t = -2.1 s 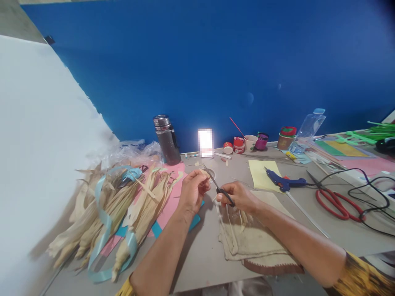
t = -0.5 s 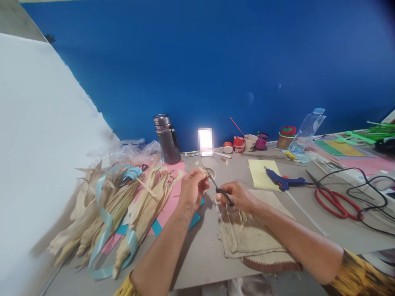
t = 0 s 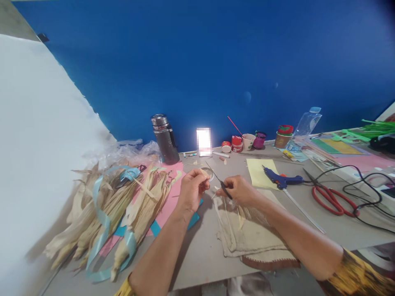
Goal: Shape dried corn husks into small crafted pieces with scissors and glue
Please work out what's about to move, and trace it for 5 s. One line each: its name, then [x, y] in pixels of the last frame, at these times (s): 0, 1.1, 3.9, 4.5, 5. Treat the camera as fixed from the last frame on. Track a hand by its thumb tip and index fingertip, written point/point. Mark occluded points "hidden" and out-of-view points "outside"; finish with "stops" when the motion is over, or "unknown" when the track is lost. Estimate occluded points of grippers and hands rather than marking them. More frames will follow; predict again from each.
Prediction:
small black-handled scissors: [222, 183] [220, 185] [235, 179] stops
small corn husk piece: [204, 173] [215, 178] hidden hidden [202, 175]
left hand: [209, 177]/[206, 179] [220, 182]/[215, 185] [197, 177]/[199, 176] [210, 182]/[207, 183] [206, 178]/[203, 180]
right hand: [216, 193]/[228, 195] [215, 196]/[221, 195] [236, 166]/[229, 165] [224, 185]/[225, 186] [220, 184]/[216, 183]

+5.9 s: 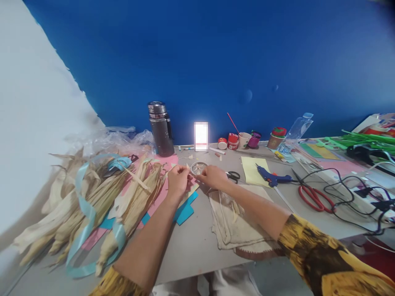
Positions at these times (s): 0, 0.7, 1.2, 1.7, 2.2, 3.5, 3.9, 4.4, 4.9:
small corn husk piece: [189, 172] [195, 169] [201, 174] [199, 174] [200, 174] [201, 170] [203, 168] [196, 173] [196, 174]
left hand: [191, 172]/[189, 171] [198, 170]/[193, 171] [201, 179]/[201, 180] [199, 178]/[198, 181] [200, 179]/[199, 186] [198, 172]/[198, 179] [204, 168]/[199, 174] [197, 167]/[196, 175] [194, 178]/[193, 182]
right hand: [196, 177]/[203, 183] [200, 168]/[199, 172] [203, 175]/[202, 177] [204, 175]/[197, 165] [203, 174]/[205, 178] [203, 165]/[205, 173] [207, 166]/[208, 172] [207, 161]/[209, 166] [212, 159]/[214, 163]

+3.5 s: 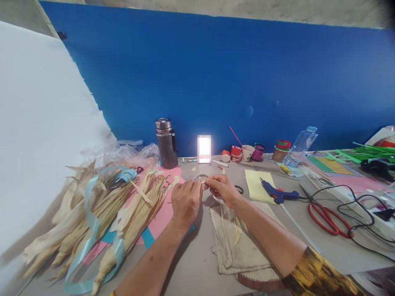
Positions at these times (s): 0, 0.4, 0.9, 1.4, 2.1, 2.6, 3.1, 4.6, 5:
left hand: [200, 186]/[200, 193] [205, 182]/[201, 188] [199, 181]/[198, 188] [196, 192]/[196, 196] [208, 185]/[202, 188] [207, 184]/[202, 188] [206, 182]/[202, 185] [209, 188]/[203, 193] [207, 189]/[202, 194]
right hand: [205, 179]/[207, 187] [209, 180]/[210, 186] [208, 175]/[211, 179] [214, 173]/[216, 177] [209, 177]/[213, 179] [210, 175]/[212, 178] [210, 186]/[208, 185] [208, 178]/[208, 183] [206, 181]/[208, 185]

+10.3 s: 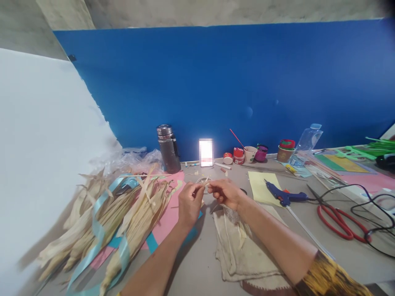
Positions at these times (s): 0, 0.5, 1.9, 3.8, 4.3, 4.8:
small corn husk piece: [206, 184] [205, 181] [206, 182] [202, 183] [200, 180] [198, 177]
thin wooden stick: [142, 175] [142, 175] [142, 175] [142, 175] [134, 174] [140, 159]
right hand: [208, 183]/[209, 187] [206, 185]/[209, 185] [206, 183]/[208, 187] [180, 161]/[183, 166] [141, 168]/[146, 163] [158, 166]/[156, 167]

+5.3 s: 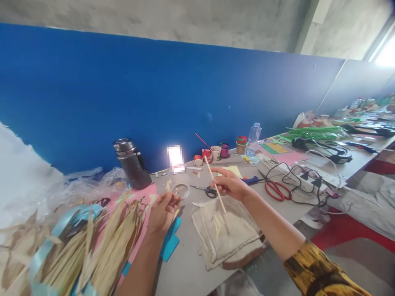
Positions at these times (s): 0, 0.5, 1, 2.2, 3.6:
small corn husk piece: [169, 187] [169, 188] [173, 189] [179, 192] [182, 192]
thin wooden stick: [215, 183] [215, 197] [201, 188] [204, 195] [203, 195]
left hand: [172, 193]/[170, 196] [172, 195]/[170, 197] [177, 198]/[175, 201] [181, 196]/[179, 198] [183, 197]/[181, 200]
right hand: [214, 181]/[207, 173] [213, 195]/[206, 193] [197, 185]/[198, 188] [198, 190]/[196, 189] [203, 196]/[201, 196]

